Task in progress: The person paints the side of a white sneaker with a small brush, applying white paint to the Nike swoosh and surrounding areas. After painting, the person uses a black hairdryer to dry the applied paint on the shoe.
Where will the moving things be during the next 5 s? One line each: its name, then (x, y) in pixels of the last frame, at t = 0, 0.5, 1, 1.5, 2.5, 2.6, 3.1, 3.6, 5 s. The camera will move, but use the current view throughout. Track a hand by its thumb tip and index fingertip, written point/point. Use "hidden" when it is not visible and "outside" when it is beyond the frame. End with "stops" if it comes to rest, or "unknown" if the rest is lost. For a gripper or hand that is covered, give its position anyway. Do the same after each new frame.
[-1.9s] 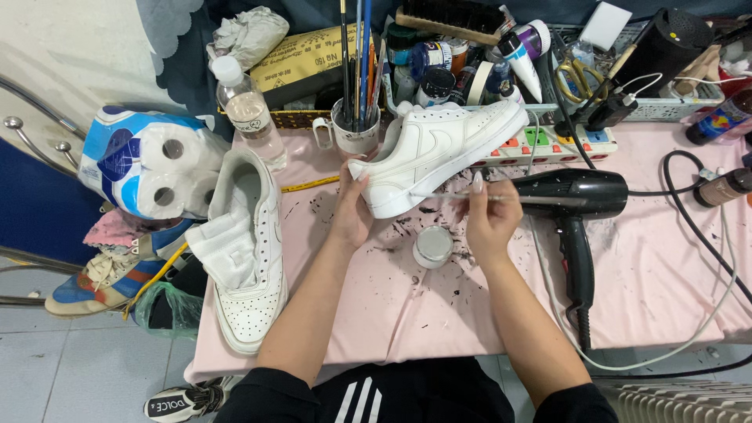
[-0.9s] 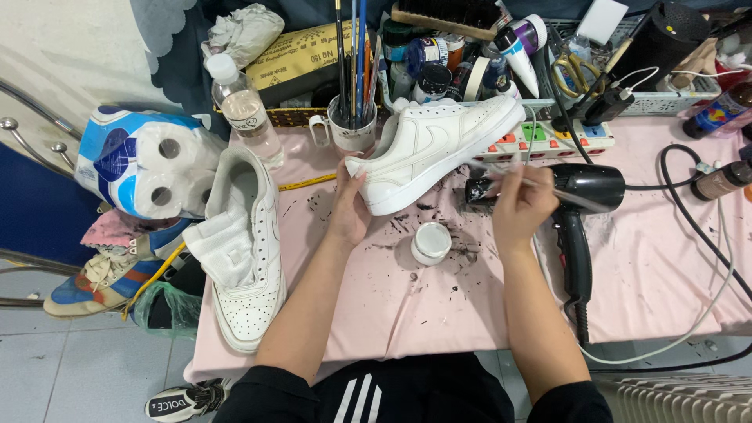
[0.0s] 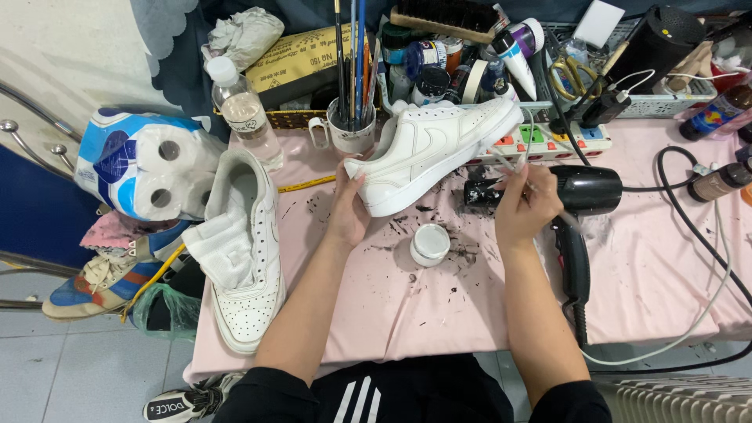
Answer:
thin paintbrush: (532, 186) (538, 182) (506, 203) (537, 192) (533, 204) (528, 205) (468, 244) (456, 248) (439, 245)
right hand: (524, 162)/(522, 171) (504, 161)/(502, 173) (482, 182)/(486, 192) (526, 168)/(525, 177) (517, 181)/(516, 194) (508, 182)/(510, 197) (442, 216)/(453, 233) (431, 224)/(443, 239) (405, 226)/(422, 235)

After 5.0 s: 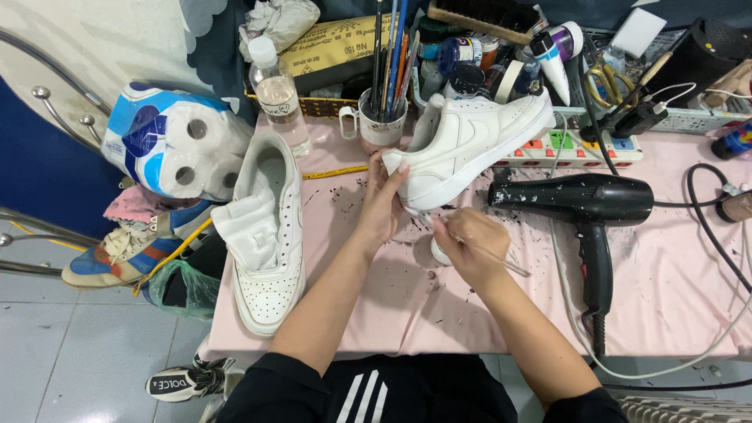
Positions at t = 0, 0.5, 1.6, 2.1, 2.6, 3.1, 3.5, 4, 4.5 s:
white Nike sneaker: (466, 146) (467, 147) (467, 146) (465, 149) (469, 161) (464, 160) (463, 158) stops
thin paintbrush: (470, 243) (465, 238) (526, 208) (539, 201) (573, 201) (622, 175) (570, 186) (581, 189) (544, 198)
left hand: (404, 166)/(395, 150) (405, 166)/(396, 150) (398, 164)/(391, 149) (394, 168)/(389, 150) (394, 167)/(385, 163) (388, 161)/(384, 160) (388, 158)/(381, 164) (387, 154)/(390, 157) (388, 155)/(390, 160)
right hand: (436, 222)/(453, 232) (438, 212)/(457, 232) (499, 187)/(500, 204) (511, 183)/(512, 199) (558, 180)/(554, 192) (618, 155)/(608, 167) (571, 172)/(558, 182) (579, 167)/(564, 183) (523, 181)/(526, 191)

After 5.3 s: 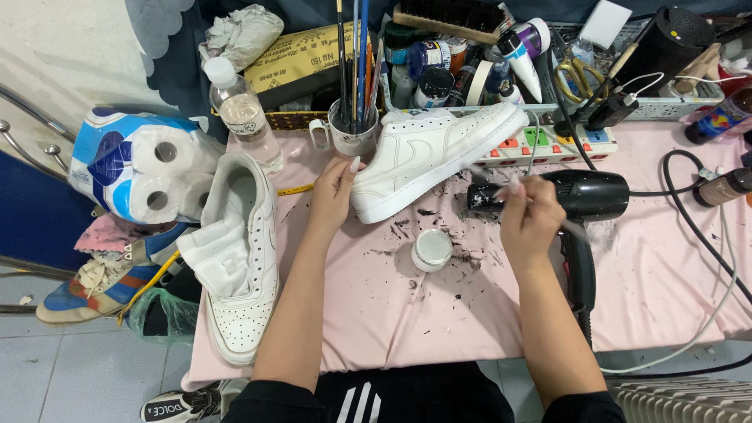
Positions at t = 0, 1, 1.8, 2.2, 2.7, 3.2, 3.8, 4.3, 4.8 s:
thin paintbrush: (529, 201) (459, 232) (561, 196) (544, 208) (505, 208) (502, 226) (527, 216) (526, 206) (492, 208)
right hand: (515, 183)/(518, 193) (443, 231)/(452, 231) (566, 175)/(552, 191) (526, 178)/(532, 192) (486, 186)/(489, 199) (482, 198)/(494, 211) (509, 186)/(515, 199) (515, 184)/(513, 187) (488, 198)/(486, 202)

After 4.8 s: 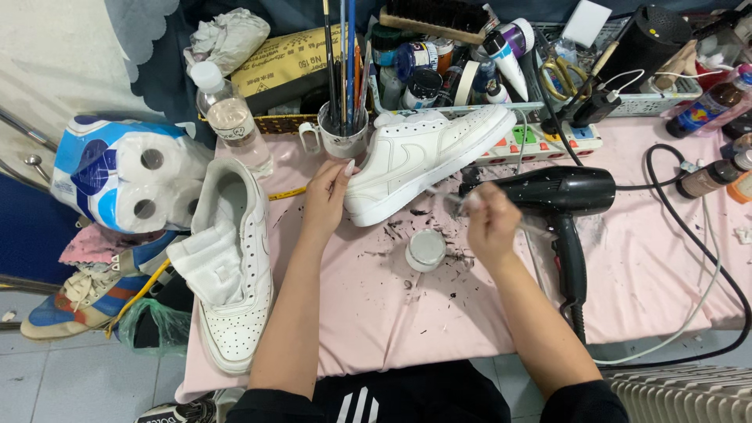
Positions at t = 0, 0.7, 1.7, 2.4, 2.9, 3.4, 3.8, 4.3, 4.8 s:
thin paintbrush: (482, 207) (532, 205) (541, 222) (491, 232) (542, 217) (537, 217) (531, 219) (539, 221) (549, 196)
right hand: (478, 197)/(476, 201) (509, 175)/(512, 182) (514, 209)/(513, 218) (467, 222)/(473, 233) (534, 200)/(536, 208) (528, 199)/(532, 208) (523, 202)/(529, 210) (533, 203)/(536, 211) (529, 173)/(534, 187)

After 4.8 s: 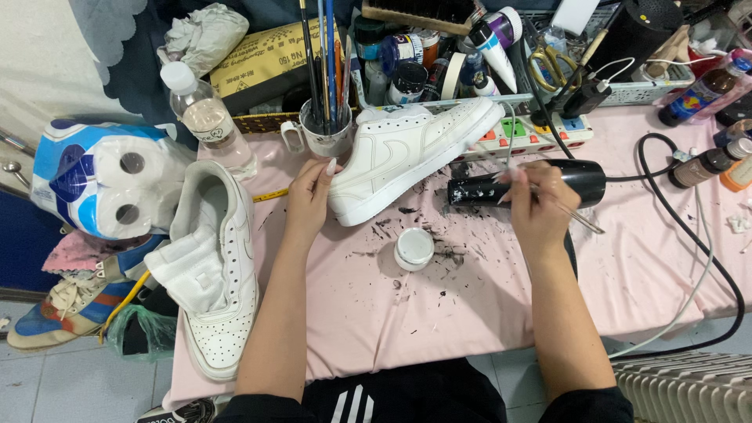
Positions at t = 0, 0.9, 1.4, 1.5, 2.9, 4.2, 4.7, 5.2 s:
thin paintbrush: (535, 190) (541, 174) (572, 166) (566, 165) (606, 171) (602, 144) (564, 142) (550, 165)
left hand: (332, 166)/(338, 169) (333, 165)/(338, 169) (332, 166)/(337, 171) (332, 165)/(337, 171) (345, 162)/(344, 159) (370, 159)/(348, 178) stops
right hand: (514, 167)/(520, 182) (526, 156)/(535, 166) (554, 147)/(552, 156) (553, 151)/(556, 161) (619, 161)/(604, 157) (604, 140)/(592, 127) (545, 135)/(546, 140) (530, 152)/(539, 153)

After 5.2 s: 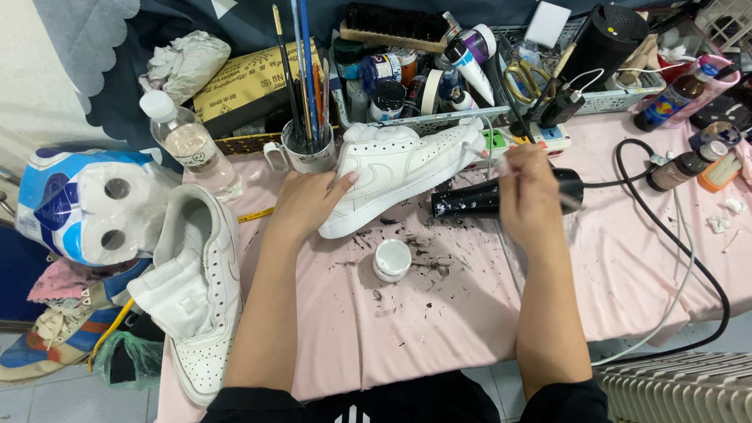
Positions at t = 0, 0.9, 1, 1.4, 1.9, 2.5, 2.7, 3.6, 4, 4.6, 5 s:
white Nike sneaker: (397, 175) (397, 174) (396, 175) (397, 175) (397, 176) (397, 174) (398, 174) (363, 202) stops
thin paintbrush: (523, 176) (490, 205) (488, 205) (519, 201) (550, 180) (529, 199) (510, 215) (545, 205) (450, 255) (437, 243) (517, 242)
left hand: (354, 177)/(333, 198) (355, 177)/(334, 197) (354, 177)/(335, 197) (356, 177)/(335, 197) (356, 177)/(334, 200) (356, 177)/(335, 199) (356, 175)/(335, 197) (318, 195)/(310, 192) (321, 198)/(312, 200) (320, 201)/(312, 199) (319, 205)/(313, 200)
right hand: (503, 164)/(511, 165) (471, 192)/(478, 196) (471, 193)/(477, 196) (505, 186)/(511, 191) (533, 162)/(537, 173) (524, 178)/(527, 187) (499, 197)/(505, 204) (542, 197)/(545, 203) (430, 256)/(433, 253) (418, 245)/(422, 241) (505, 231)/(509, 234)

